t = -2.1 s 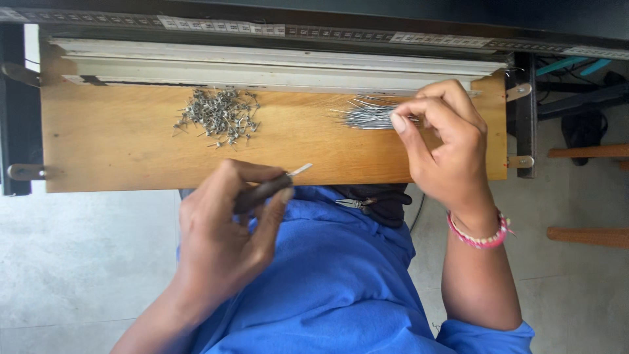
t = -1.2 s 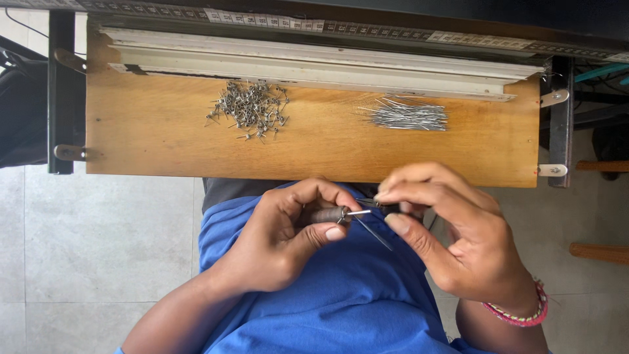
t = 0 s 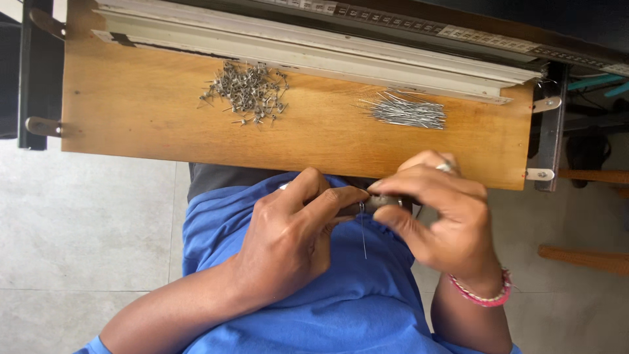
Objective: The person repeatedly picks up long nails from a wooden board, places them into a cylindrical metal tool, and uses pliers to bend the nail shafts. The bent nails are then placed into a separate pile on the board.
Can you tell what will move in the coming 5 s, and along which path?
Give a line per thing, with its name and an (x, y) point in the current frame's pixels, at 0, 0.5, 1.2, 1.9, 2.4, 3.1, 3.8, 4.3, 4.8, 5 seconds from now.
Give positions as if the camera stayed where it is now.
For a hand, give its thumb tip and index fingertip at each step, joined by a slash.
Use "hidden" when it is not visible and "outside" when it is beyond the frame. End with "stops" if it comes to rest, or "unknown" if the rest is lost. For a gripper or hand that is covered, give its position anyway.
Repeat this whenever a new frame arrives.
dark-handled tool with thin metal pin: (348, 208) (347, 213) (343, 208) (261, 167) (335, 197) (335, 209) (344, 205) (347, 212) (352, 216) (354, 221)
cylindrical metal sleeve tool: (385, 204) (380, 208) (381, 206) (408, 200) (429, 194) (419, 203) (385, 201) (378, 207) (390, 211) (385, 211)
long thin nail: (364, 234) (366, 211) (358, 207) hidden hidden hidden hidden hidden hidden hidden
long thin nail: hidden hidden hidden hidden (379, 197) (376, 213) (365, 236) (363, 210) (367, 224) (367, 217)
left hand: (327, 209)/(362, 193) (317, 223)/(363, 193) (314, 210)/(335, 215) (277, 171)/(262, 167) (346, 210)/(346, 187) (352, 225)/(362, 206) (328, 206)/(362, 188) (318, 223)/(363, 192) (334, 213)/(366, 199) (337, 213)/(373, 203)
right hand: (374, 212)/(375, 193) (394, 207)/(389, 211) (371, 219)/(372, 197) (428, 108)/(424, 115) (406, 195)/(396, 198) (401, 210)/(386, 209) (379, 208)/(388, 191) (391, 201)/(400, 224) (376, 226)/(390, 206) (399, 213)/(385, 219)

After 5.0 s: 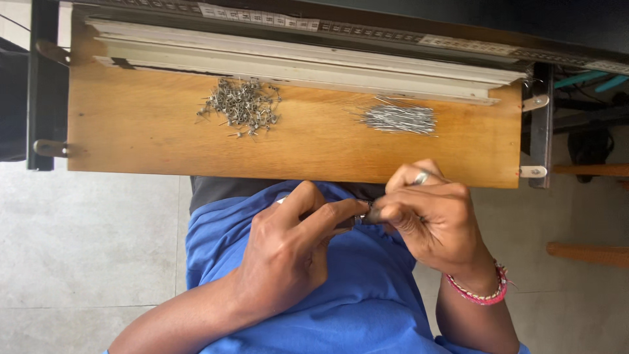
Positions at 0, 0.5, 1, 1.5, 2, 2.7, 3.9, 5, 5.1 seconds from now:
dark-handled tool with thin metal pin: (346, 223) (323, 198) (265, 177) (330, 199) (337, 208) (329, 213) (328, 203) (307, 191) (304, 190)
cylindrical metal sleeve tool: (374, 212) (403, 178) (411, 183) (421, 189) (406, 194) (385, 200) (369, 190) (346, 174) (344, 173)
black-handled pliers: (371, 203) (371, 203) (371, 203) (371, 203) (371, 203) hidden (388, 212) (353, 241) (355, 240)
long thin nail: (358, 218) (323, 181) (288, 144) stops
long thin nail: hidden hidden hidden (370, 194) (368, 208) (363, 236) (357, 230) (353, 214) (351, 213)
left hand: (329, 217)/(363, 205) (294, 212)/(319, 206) (271, 180)/(259, 183) (342, 211)/(341, 189) (341, 213)/(355, 201) (352, 221)/(353, 212) (328, 200)/(345, 183) (328, 185)/(320, 174) (328, 185)/(319, 170)
right hand: (386, 213)/(377, 220) (400, 178)/(384, 168) (411, 109)/(406, 114) (388, 190)/(386, 191) (390, 211)/(387, 209) (396, 214)/(399, 206) (385, 221)/(384, 210) (366, 239)/(327, 243) (369, 240)/(327, 241)

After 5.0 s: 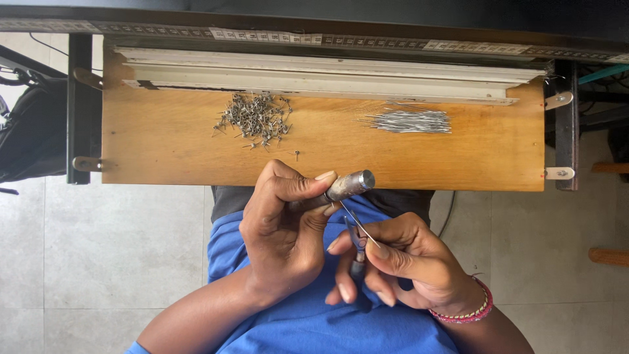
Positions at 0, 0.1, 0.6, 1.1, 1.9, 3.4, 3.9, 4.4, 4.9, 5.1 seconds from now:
dark-handled tool with thin metal pin: (313, 202) (310, 201) (308, 198) (323, 189) (326, 201) (356, 229) (272, 183) (269, 190) (292, 197) (295, 198)
cylindrical metal sleeve tool: (351, 185) (349, 183) (347, 181) (355, 167) (370, 190) (393, 222) (443, 175) hidden hidden hidden
black-handled pliers: (360, 251) (362, 250) (362, 249) (367, 226) (381, 213) hidden (383, 213) stops
long thin nail: (359, 224) (356, 223) (351, 220) (343, 195) (356, 234) (371, 228) hidden hidden hidden hidden
left hand: (334, 196)/(325, 185) (334, 196)/(324, 182) (331, 194)/(321, 180) (296, 180)/(331, 164) (335, 198)/(346, 182) (329, 229)/(371, 212) (259, 193)/(281, 179) (291, 192)/(269, 191) (314, 201)/(298, 196) (319, 204)/(301, 197)
right hand: (371, 249)/(333, 252) (374, 250)/(333, 251) (375, 250)/(334, 252) (361, 237)/(343, 219) (406, 223)/(402, 212) (380, 243)/(395, 216) (428, 176)/(417, 174) (423, 116)/(421, 120) (437, 124)/(438, 118) (419, 122)/(420, 125)

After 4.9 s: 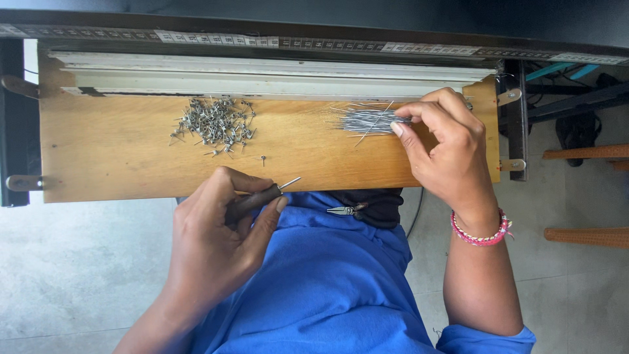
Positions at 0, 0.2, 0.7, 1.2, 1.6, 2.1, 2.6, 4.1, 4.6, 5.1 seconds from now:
dark-handled tool with thin metal pin: (257, 200) (260, 201) (285, 201) (313, 235) (308, 232) (309, 219) (316, 226) (279, 204) (219, 198) (299, 217)
cylindrical metal sleeve tool: hidden hidden hidden (396, 215) (371, 211) (344, 213) (350, 215) hidden hidden (394, 205)
long thin nail: hidden hidden hidden (346, 233) (355, 247) (328, 222) (335, 248) hidden hidden hidden
left hand: (280, 203)/(263, 198) (285, 205)/(266, 200) (309, 209)/(293, 195) (321, 242)/(340, 225) (327, 243)/(335, 228) (322, 223)/(324, 210) (299, 225)/(333, 204) (258, 219)/(283, 207) (234, 196)/(210, 199) (314, 231)/(311, 205)
right hand: (398, 119)/(399, 114) (381, 118)/(382, 121) (386, 115)/(382, 114) (361, 233)/(369, 216) (367, 231)/(366, 216) (352, 219)/(356, 211) (337, 230)/(338, 203) (379, 178)/(362, 175) (384, 114)/(383, 120) (367, 209)/(356, 211)

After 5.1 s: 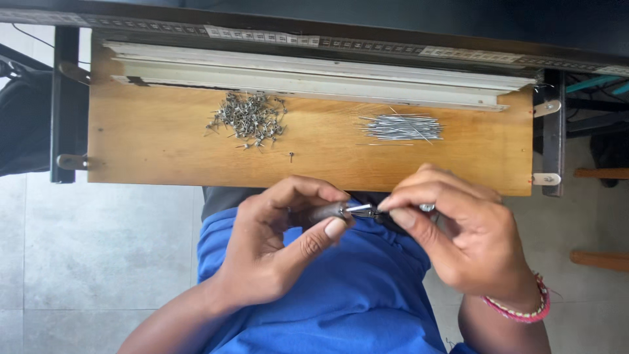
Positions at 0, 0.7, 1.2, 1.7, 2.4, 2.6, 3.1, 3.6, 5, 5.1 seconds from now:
dark-handled tool with thin metal pin: (326, 212) (329, 224) (327, 218) (336, 224) (344, 227) (346, 230) (339, 229) (208, 174) (334, 227) (332, 226)
cylindrical metal sleeve tool: (424, 207) (409, 218) (387, 212) (374, 219) (375, 222) (383, 225) (370, 226) hidden (416, 233) (415, 233)
long thin nail: (368, 211) (367, 226) (363, 240) (356, 223) (359, 225) (362, 243) (356, 226) hidden hidden hidden
left hand: (340, 227)/(339, 202) (344, 238)/(353, 215) (351, 226)/(353, 217) (322, 226)/(344, 208) (315, 233)/(360, 212) (318, 236)/(359, 216) (321, 230)/(340, 235) (225, 178)/(206, 178) (337, 234)/(355, 222) (337, 234)/(354, 221)
right hand: (396, 209)/(383, 210) (385, 229)/(374, 227) (398, 227)/(396, 218) (384, 211)/(388, 228) (388, 217)/(401, 237) (372, 240)/(382, 223) (373, 230)/(366, 219) (417, 134)/(416, 113) (378, 238)/(372, 234) (376, 235)/(370, 230)

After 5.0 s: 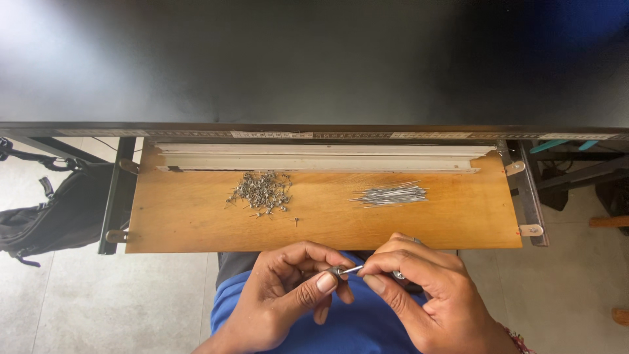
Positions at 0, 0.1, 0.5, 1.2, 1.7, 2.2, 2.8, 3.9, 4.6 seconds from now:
dark-handled tool with thin metal pin: (332, 273) (331, 273) (325, 274) (326, 274) (329, 265) (326, 253) (319, 251) (343, 281) (333, 265)
cylindrical metal sleeve tool: (399, 273) (398, 273) (390, 271) (356, 265) (353, 251) (342, 235) (336, 231) (369, 274) (355, 249)
black-handled pliers: hidden hidden hidden hidden (371, 268) (372, 269) (349, 264) hidden (381, 268)
long thin nail: (356, 272) (355, 271) (353, 273) (357, 284) (352, 289) (343, 270) (336, 256) (359, 304) (347, 273)
left hand: (334, 279)/(350, 269) (334, 278)/(350, 268) (335, 284)/(347, 267) (345, 278)/(344, 269) (326, 261)/(333, 246) (313, 250)/(326, 234) (307, 251)/(320, 230) (332, 277)/(358, 265) (316, 262)/(336, 245)
right hand: (367, 279)/(363, 276) (366, 276)/(362, 273) (362, 274)/(359, 272) (367, 273)/(371, 265) (382, 283)/(375, 260) (361, 300)/(373, 253) (351, 271)/(353, 252) (379, 271)/(375, 284) (384, 278)/(384, 262)

